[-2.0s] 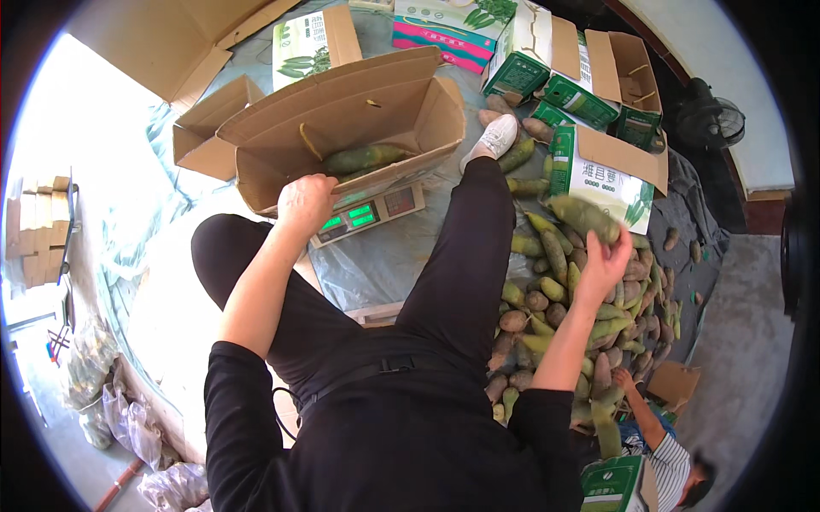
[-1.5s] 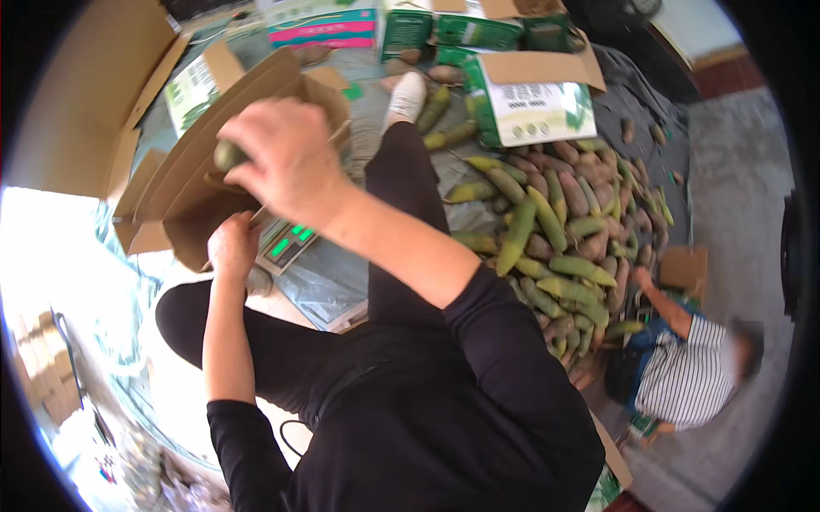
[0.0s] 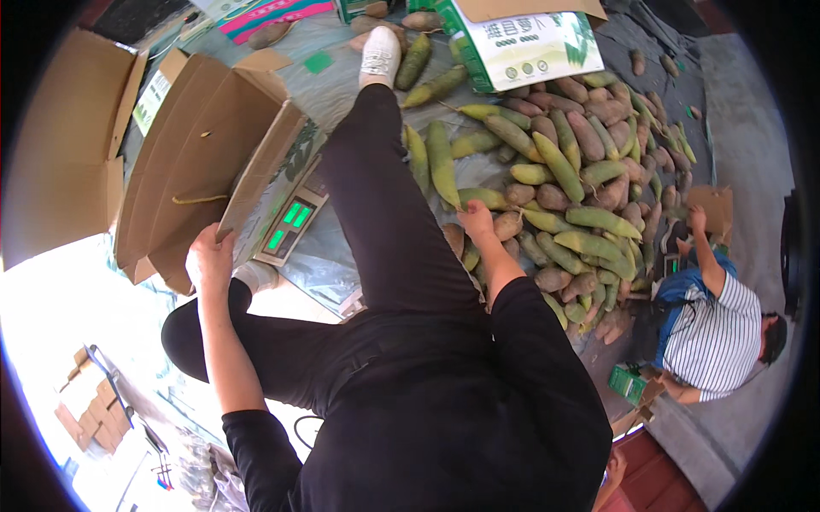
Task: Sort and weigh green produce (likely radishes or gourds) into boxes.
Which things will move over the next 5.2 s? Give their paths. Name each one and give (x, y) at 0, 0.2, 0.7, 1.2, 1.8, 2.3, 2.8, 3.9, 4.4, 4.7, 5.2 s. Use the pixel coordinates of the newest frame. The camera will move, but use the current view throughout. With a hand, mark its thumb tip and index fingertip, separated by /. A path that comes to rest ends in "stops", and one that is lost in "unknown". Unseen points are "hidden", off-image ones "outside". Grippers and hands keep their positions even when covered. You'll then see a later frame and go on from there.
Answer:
long green radish with a root tail: (442, 163) (425, 163) (441, 147) (434, 104) (198, 195) (214, 203) stops
left hand: (230, 235)/(225, 229) (222, 250)/(215, 244) (225, 251)/(219, 249) (223, 249)/(216, 247) (225, 248)/(217, 246) (217, 248)/(212, 244) (215, 248)/(209, 241) (204, 245)/(197, 234) stops
right hand: (459, 212)/(466, 203) (444, 214)/(444, 214) (474, 159)/(472, 162) (450, 79)/(449, 83) (162, 144)/(165, 135) (482, 156)/(479, 155) (455, 241)/(455, 241) (499, 222)/(498, 221) (500, 228)/(499, 228) (502, 226)/(501, 226) (497, 221)/(499, 222)

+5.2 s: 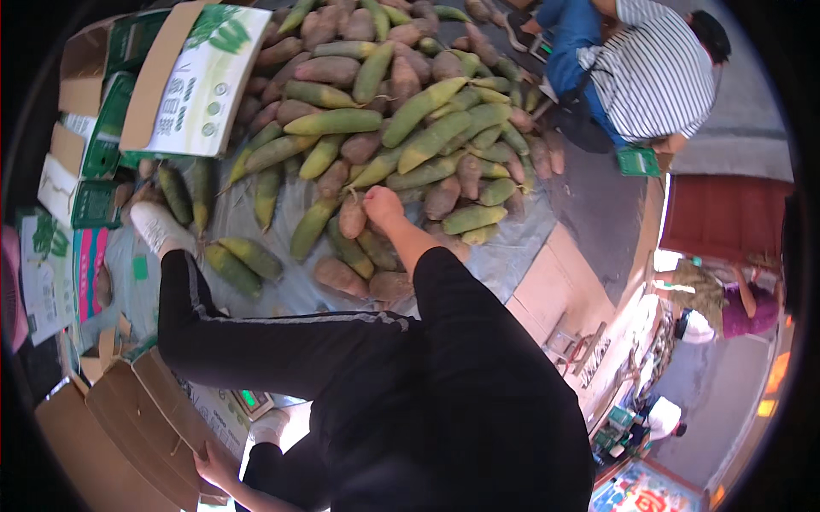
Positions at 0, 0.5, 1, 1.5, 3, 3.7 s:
green radish with a yellowish tip: (377, 168) (382, 168) (392, 164) (405, 157) (198, 201) (138, 383)
left hand: (206, 443)/(198, 440) (211, 444)/(203, 444) (212, 443)/(205, 442) (218, 452)/(197, 441) (225, 460)/(209, 454) (224, 462)/(210, 455)
right hand: (365, 200)/(369, 198) (358, 196)/(365, 194) (373, 190)/(378, 193) (385, 192)/(391, 188) (180, 232)/(180, 231) (113, 458)/(117, 452)

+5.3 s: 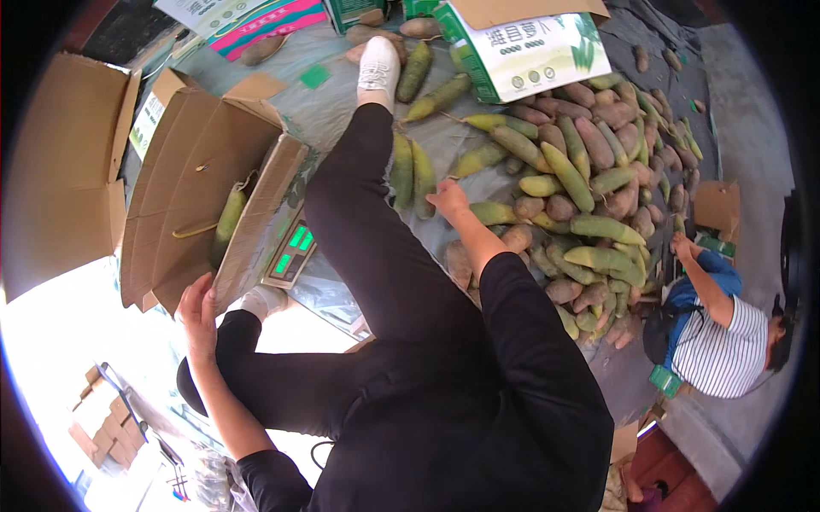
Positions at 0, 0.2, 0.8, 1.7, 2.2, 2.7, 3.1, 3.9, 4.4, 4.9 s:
thick green radish: (423, 179) (427, 178) (435, 202) (207, 116) (233, 231) stops
right hand: (429, 198)/(439, 189) (422, 197)/(442, 181) (432, 215)/(440, 211) (239, 163)/(213, 106) (396, 129)/(405, 122) (465, 251)/(465, 249) (464, 255)/(462, 255) stops

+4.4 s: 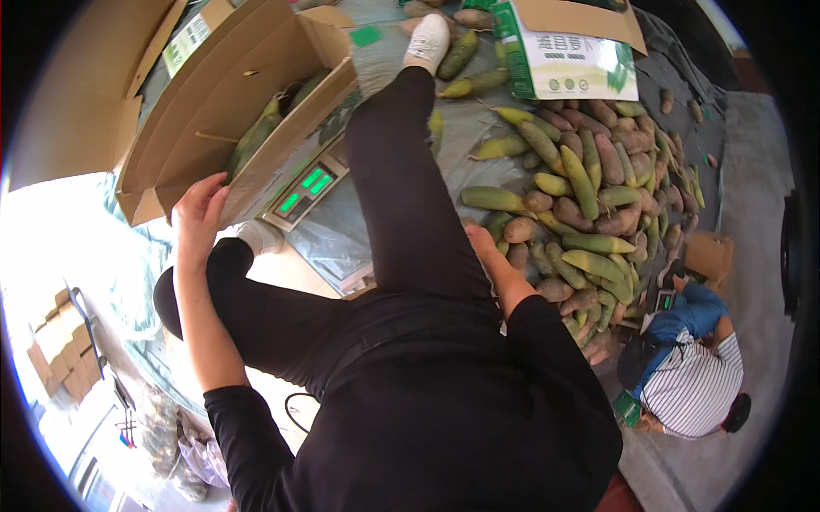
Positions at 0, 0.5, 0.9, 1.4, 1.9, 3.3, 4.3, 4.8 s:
right hand: (462, 240)/(459, 237) (460, 238)/(457, 236) (461, 233)/(458, 234) (454, 234)/(456, 235) (456, 237)/(453, 237) (527, 188)/(525, 178) (537, 188)/(535, 181) (553, 189)/(549, 180)

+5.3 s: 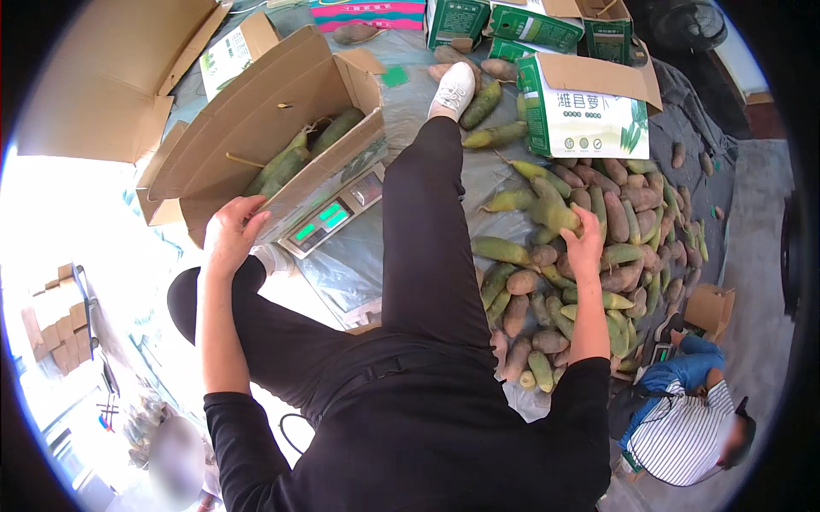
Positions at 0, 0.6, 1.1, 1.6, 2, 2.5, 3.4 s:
yellow-green radish: (556, 214) (336, 87) (306, 140) stops
right hand: (566, 234)/(576, 212) (330, 104)/(331, 59) (487, 178)/(489, 166) (506, 236)/(508, 235) (499, 193)/(497, 186) (437, 93)/(445, 100) (362, 69)/(383, 66)

